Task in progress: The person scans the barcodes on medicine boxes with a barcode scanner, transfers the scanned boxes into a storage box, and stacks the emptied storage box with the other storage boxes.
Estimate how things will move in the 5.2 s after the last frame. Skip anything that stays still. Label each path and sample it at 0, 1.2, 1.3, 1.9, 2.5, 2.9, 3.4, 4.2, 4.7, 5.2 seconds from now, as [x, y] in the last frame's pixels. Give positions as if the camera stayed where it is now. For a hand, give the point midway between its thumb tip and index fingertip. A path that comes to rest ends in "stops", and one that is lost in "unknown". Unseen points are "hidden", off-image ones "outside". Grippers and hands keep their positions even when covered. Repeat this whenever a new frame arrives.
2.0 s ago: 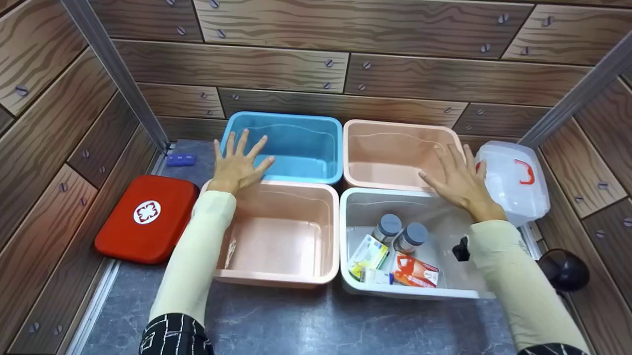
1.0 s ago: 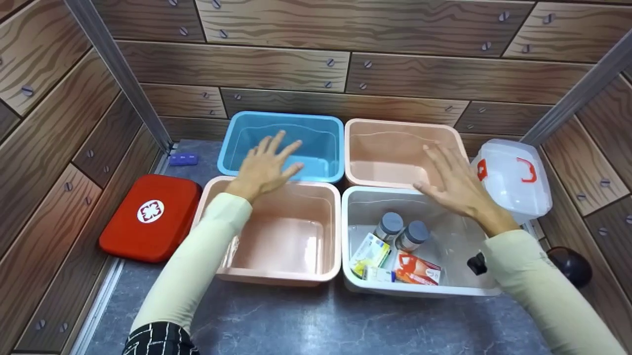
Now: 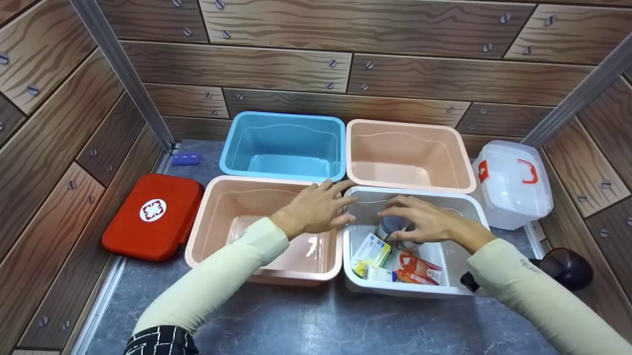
gray-capped medicine bottle with yellow and white label: [389, 228] [418, 200] [428, 197] [488, 194] [527, 217] [525, 225] [517, 252] [517, 259] stops
right hand: [392, 229] [432, 205] [443, 200] [508, 196] [540, 218] [538, 231] [531, 261] [526, 269] [524, 270] [529, 271]

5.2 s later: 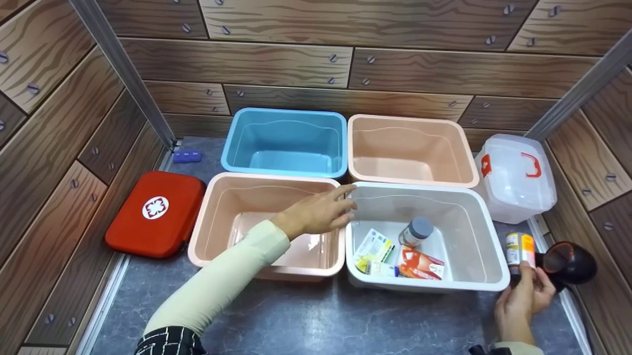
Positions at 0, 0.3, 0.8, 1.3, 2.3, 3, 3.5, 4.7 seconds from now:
gray-capped medicine bottle with yellow and white label: [520, 253] [533, 229] [503, 149] [386, 123] [301, 158] stops
yellow and white medicine box: [372, 250] [372, 250] [372, 250] [372, 250] [372, 250] [372, 250] [372, 250] [396, 205]
right hand: [533, 265] [543, 236] [513, 157] [400, 127] [337, 146] [383, 198] [375, 235] [409, 209]

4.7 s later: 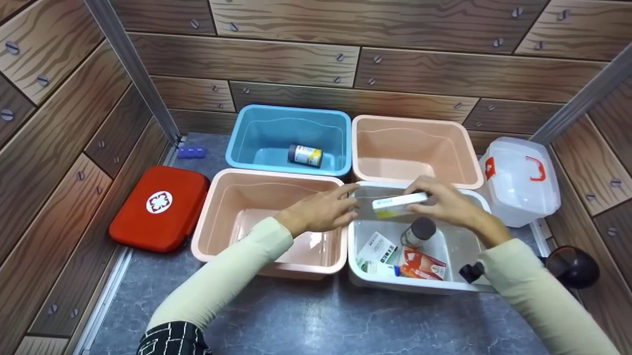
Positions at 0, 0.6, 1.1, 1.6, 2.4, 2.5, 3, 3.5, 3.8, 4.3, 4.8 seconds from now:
yellow and white medicine box: [400, 205] [481, 196] [535, 217] [520, 235] [526, 239] [532, 229] [514, 158] [436, 140] [410, 151] [410, 177] [410, 177]
right hand: [412, 209] [492, 197] [544, 216] [531, 238] [537, 242] [543, 232] [525, 164] [446, 143] [422, 152] [426, 153] [396, 183]

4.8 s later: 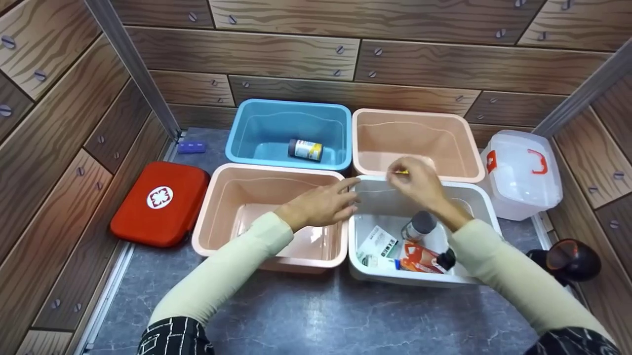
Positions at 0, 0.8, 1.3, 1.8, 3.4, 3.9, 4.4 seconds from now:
green and white medicine box: [376, 245] [376, 245] [381, 249] [383, 215] hidden hidden [514, 229]
right hand: [397, 177] [375, 244] [385, 247] [398, 218] unknown

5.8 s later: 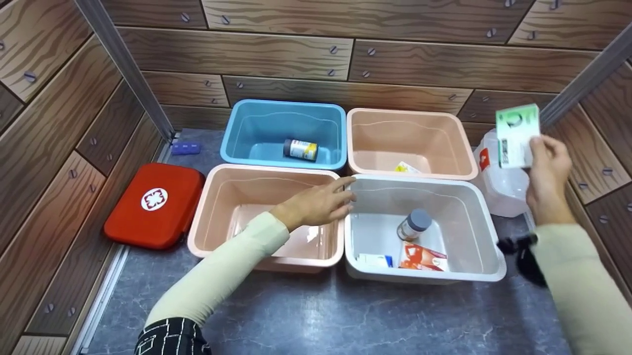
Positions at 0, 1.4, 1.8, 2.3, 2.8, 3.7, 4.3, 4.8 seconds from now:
green and white medicine box: [517, 136] [396, 156] [375, 162] stops
small blue and white medicine box: [374, 260] [374, 260] [374, 260] [374, 260] [374, 260] [377, 260] [391, 227] [422, 203]
right hand: [532, 144] [427, 146] [407, 148] [384, 204] [375, 264] [381, 263] [394, 232] [423, 208]

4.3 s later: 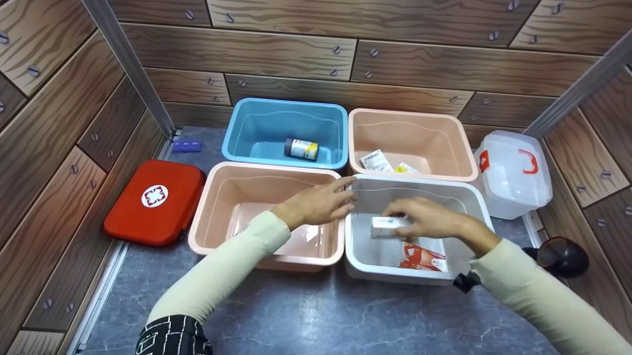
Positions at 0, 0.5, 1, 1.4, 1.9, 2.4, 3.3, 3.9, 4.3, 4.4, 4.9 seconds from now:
small blue and white medicine box: [391, 227] [423, 203] [490, 189] [515, 208] [511, 218] [508, 227] [487, 139] [423, 147] [415, 158] [412, 159] [408, 161]
right hand: [394, 233] [423, 208] [493, 189] [524, 207] unknown

